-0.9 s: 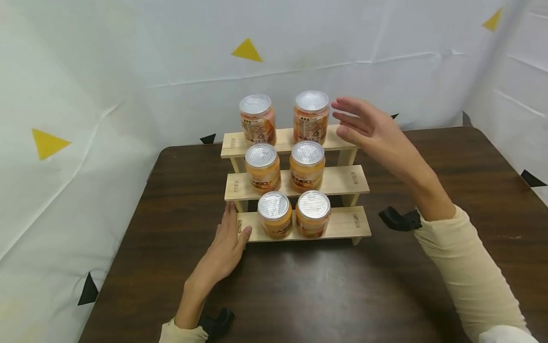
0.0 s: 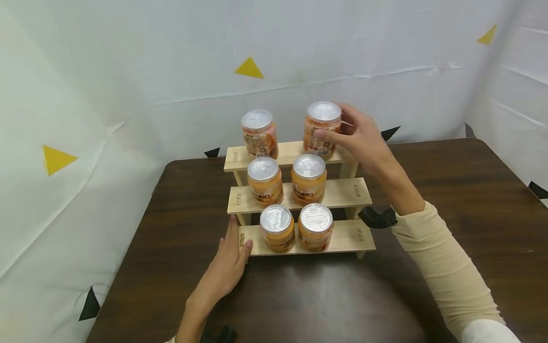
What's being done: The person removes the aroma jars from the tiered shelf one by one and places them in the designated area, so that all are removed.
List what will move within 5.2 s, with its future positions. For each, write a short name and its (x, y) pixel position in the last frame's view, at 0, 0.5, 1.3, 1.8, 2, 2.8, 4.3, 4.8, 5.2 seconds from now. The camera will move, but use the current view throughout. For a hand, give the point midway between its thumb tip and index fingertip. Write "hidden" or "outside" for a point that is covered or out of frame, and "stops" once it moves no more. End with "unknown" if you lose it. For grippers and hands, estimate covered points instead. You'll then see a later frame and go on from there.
pinkish-orange aroma jar with foil lid: (322, 130) (372, 125) (407, 137) (398, 138) (398, 139) (394, 148) (389, 166) stops
right hand: (318, 123) (364, 121) (403, 133) (395, 136) (396, 136) (390, 145) (388, 165) (381, 128) (341, 139)

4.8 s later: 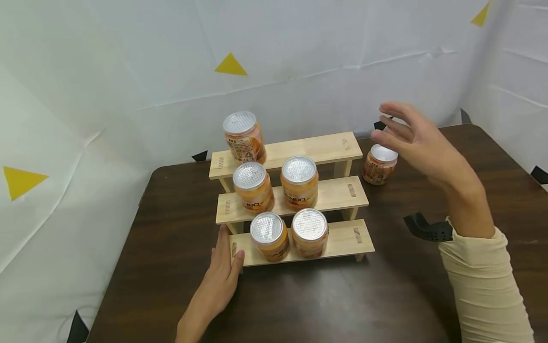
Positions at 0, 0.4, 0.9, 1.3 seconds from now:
right hand: (373, 123) (331, 137) (275, 138) (257, 131)

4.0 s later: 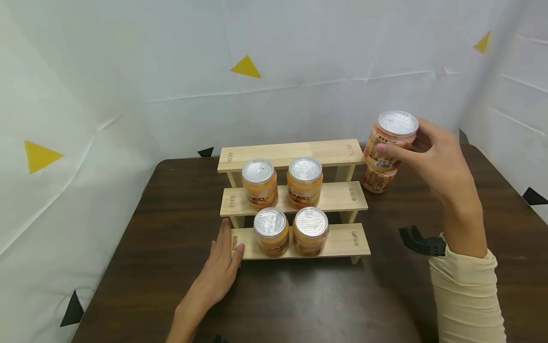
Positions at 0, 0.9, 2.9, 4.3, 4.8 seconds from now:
pinkish-orange aroma jar with foil lid: (390, 140) (421, 147) (418, 170) stops
right hand: (381, 139) (416, 144) (413, 132) (313, 176) (297, 181)

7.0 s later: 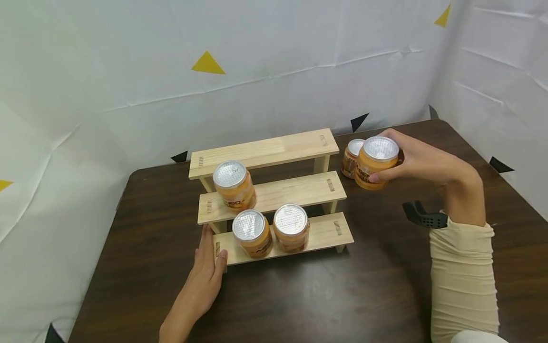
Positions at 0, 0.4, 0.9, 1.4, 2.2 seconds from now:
orange aroma jar with foil lid: (376, 163) (374, 172) (371, 176) (370, 182) (370, 183)
right hand: (368, 164) (367, 170) (364, 172) (364, 178) (366, 177)

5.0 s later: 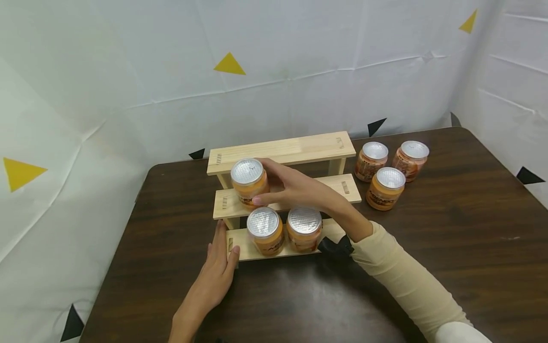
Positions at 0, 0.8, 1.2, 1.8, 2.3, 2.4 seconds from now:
orange aroma jar with foil lid: (250, 182) (252, 183) (260, 180) (297, 168) (330, 170) (335, 172)
right hand: (254, 181) (251, 184) (258, 182) (293, 169) (324, 171) (328, 172)

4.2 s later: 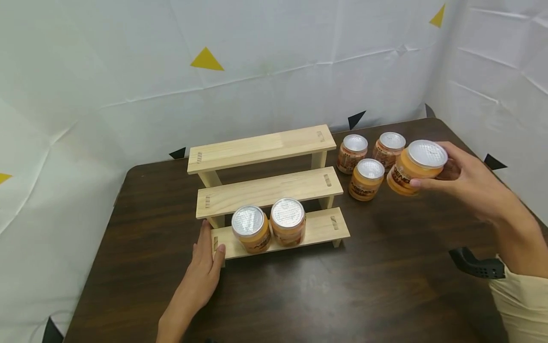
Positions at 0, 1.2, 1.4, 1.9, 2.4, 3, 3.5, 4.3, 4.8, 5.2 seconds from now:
orange aroma jar with foil lid: (416, 168) (402, 173) (400, 174) stops
pinkish-orange aroma jar with foil lid: (288, 222) (288, 222) (288, 222) (288, 222) (288, 222) (288, 222) (288, 222) (286, 216) (292, 221) (303, 221)
right hand: (407, 166) (394, 169) (393, 170) (394, 172) (398, 158) (328, 205) (296, 214) (281, 215) (286, 219) (296, 218)

